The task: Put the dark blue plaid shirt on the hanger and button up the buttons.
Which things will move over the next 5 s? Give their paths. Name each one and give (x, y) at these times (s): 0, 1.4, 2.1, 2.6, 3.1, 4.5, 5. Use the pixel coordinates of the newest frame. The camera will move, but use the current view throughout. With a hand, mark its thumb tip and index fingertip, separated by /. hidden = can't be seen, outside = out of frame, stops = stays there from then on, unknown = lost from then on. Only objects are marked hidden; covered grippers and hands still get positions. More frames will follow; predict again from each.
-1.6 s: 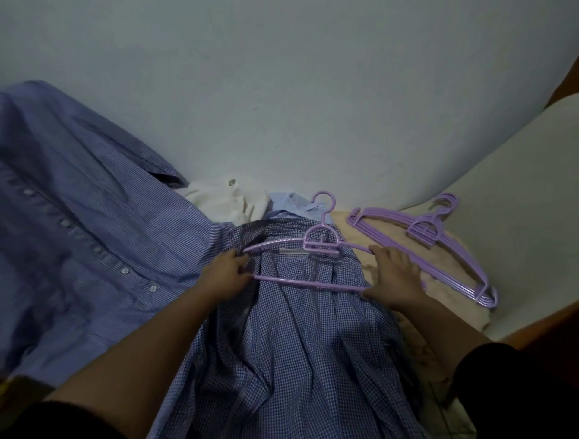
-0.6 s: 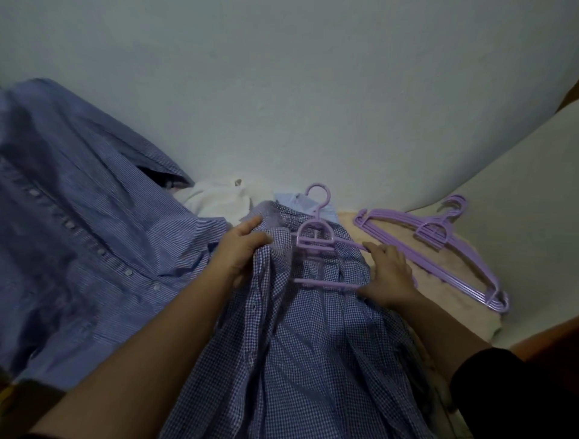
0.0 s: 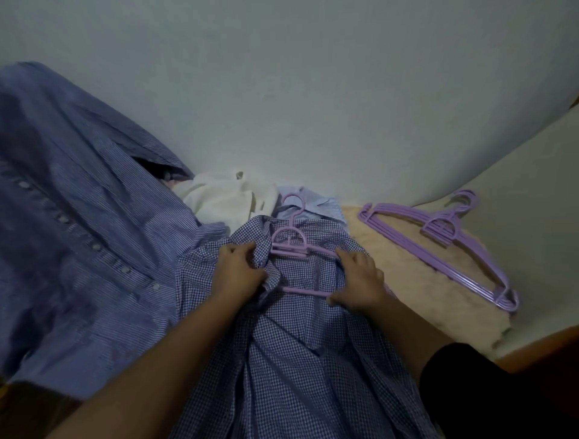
dark blue plaid shirt: (294, 339) (301, 339) (296, 337) (296, 339) (295, 359) (296, 343) (298, 344)
purple plastic hanger: (289, 261) (287, 270) (276, 256) (284, 249) (293, 251) stops
left hand: (265, 270)/(252, 240) (281, 301)/(280, 236) (273, 286)/(259, 219) (286, 272)/(266, 224) (281, 307)/(251, 280) (288, 267)/(264, 257) (293, 266)/(269, 259)
right hand: (322, 297)/(338, 244) (372, 263)/(362, 259) (399, 252)/(389, 236) (318, 267)/(330, 252) (316, 310)/(316, 302) (300, 264)/(293, 267) (301, 264)/(301, 268)

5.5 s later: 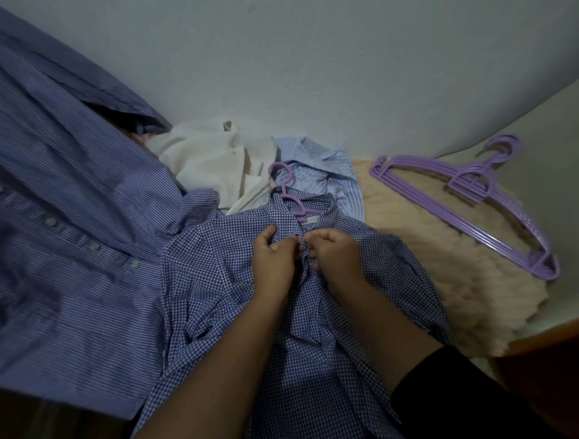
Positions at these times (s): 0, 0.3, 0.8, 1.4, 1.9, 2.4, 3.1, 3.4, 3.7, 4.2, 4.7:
dark blue plaid shirt: (303, 324) (303, 322) (302, 323) (304, 336) (304, 349) (303, 344) (302, 348) stops
left hand: (293, 235)/(275, 223) (296, 234)/(272, 223) (299, 235)/(273, 223) (305, 284)/(290, 251) (296, 296)/(288, 257) (299, 280)/(280, 252) (297, 283)/(274, 263) (295, 284)/(272, 261) (299, 284)/(273, 262) (301, 286)/(283, 272) (297, 282)/(286, 272)
right hand: (308, 235)/(303, 237) (304, 239)/(301, 232) (308, 233)/(301, 236) (320, 281)/(323, 266) (322, 286)/(322, 295) (310, 285)/(311, 292) (313, 281)/(309, 286) (312, 281)/(310, 289) (311, 282)/(310, 288) (309, 281)/(306, 287) (308, 282)/(305, 286)

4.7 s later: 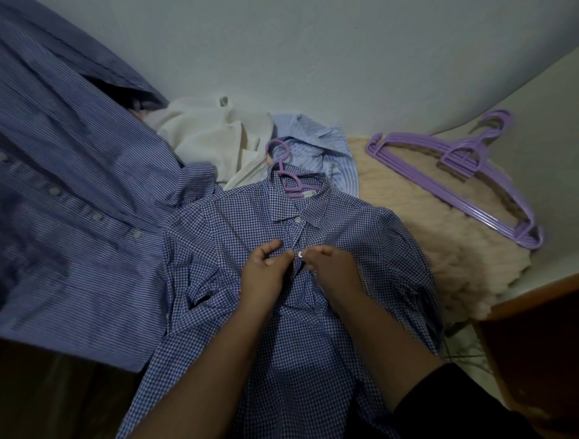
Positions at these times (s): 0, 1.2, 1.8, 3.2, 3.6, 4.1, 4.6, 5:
dark blue plaid shirt: (299, 311) (299, 313) (296, 320) (293, 337) (296, 340) (297, 327) stops
left hand: (292, 249)/(282, 241) (296, 251)/(282, 239) (278, 284)/(280, 285) (252, 322)/(246, 293) (290, 349)/(289, 332) (284, 313)/(283, 315) (288, 311)/(280, 297) (289, 313)/(279, 299)
right hand: (303, 249)/(300, 253) (308, 245)/(303, 254) (333, 284)/(327, 272) (333, 319)/(328, 308) (330, 333)/(332, 345) (303, 312)/(320, 317) (301, 314)/(321, 314) (310, 313)/(321, 316)

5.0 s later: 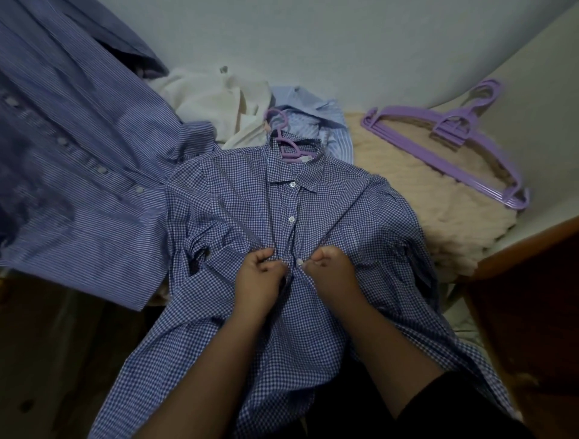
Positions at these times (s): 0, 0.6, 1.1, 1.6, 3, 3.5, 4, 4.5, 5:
dark blue plaid shirt: (292, 274) (294, 275) (294, 275) (292, 273) (294, 207) (302, 207) stops
left hand: (284, 262)/(274, 250) (288, 258)/(279, 246) (297, 260)/(279, 246) (280, 251)/(264, 232) (269, 158)/(257, 127) (283, 220)/(269, 183) (295, 203)/(274, 166) (282, 204)/(266, 174) (292, 206)/(276, 189)
right hand: (304, 262)/(314, 262) (301, 255)/(297, 255) (299, 256)/(301, 249) (310, 244)/(313, 233) (322, 161)/(327, 148) (330, 220)/(333, 200) (328, 197)/(334, 183) (316, 200)/(327, 189) (309, 196)/(322, 187)

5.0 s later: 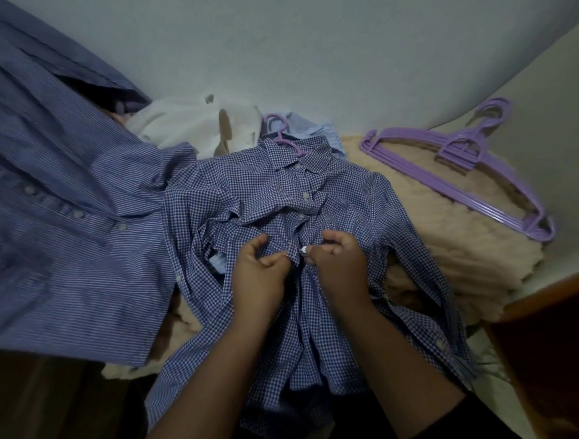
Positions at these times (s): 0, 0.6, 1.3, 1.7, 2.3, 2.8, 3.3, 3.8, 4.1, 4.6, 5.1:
dark blue plaid shirt: (299, 253) (299, 255) (298, 255) (295, 252) (299, 261) (301, 273) (301, 272) (300, 271) (301, 273) (301, 276) (302, 278)
left hand: (287, 254)/(268, 233) (296, 249)/(272, 226) (289, 253)/(270, 224) (289, 243)/(270, 226) (284, 293)/(277, 260) (292, 316)/(281, 284) (302, 318)/(286, 274) (290, 308)/(270, 284) (294, 307)/(274, 285) (296, 315)/(269, 286) (297, 319)/(276, 292)
right hand: (306, 243)/(320, 231) (305, 248)/(302, 236) (300, 245)/(298, 239) (299, 242)/(297, 235) (347, 257)/(345, 246) (316, 327)/(313, 305) (316, 304)/(323, 287) (307, 302)/(317, 295) (308, 304)/(318, 300) (311, 309)/(301, 305) (303, 309)/(297, 302)

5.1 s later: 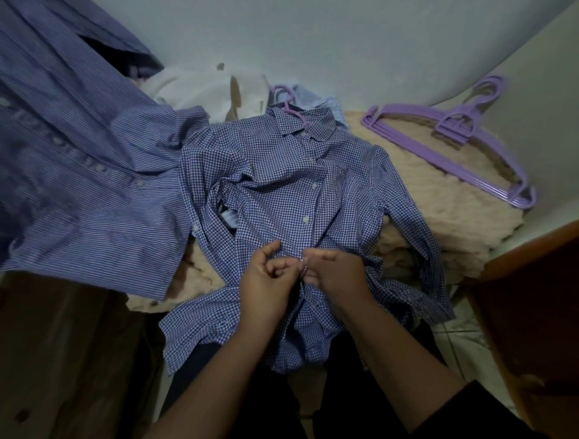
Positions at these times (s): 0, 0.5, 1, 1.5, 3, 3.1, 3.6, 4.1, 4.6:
dark blue plaid shirt: (305, 229) (303, 224) (302, 215) (305, 198) (301, 206) (305, 206) (308, 205) stops
left hand: (300, 263)/(281, 241) (278, 229)/(251, 208) (254, 202)/(242, 174) (280, 169)/(273, 136) (289, 210)/(279, 182) (293, 210)/(282, 183) (308, 212)/(291, 195) (311, 218)/(293, 195) (307, 212)/(291, 193)
right hand: (305, 257)/(300, 251) (313, 236)/(309, 227) (323, 200)/(320, 196) (335, 169)/(337, 156) (316, 224)/(315, 205) (321, 224)/(320, 203) (316, 213)/(325, 201) (319, 215)/(327, 201) (318, 218)/(320, 216)

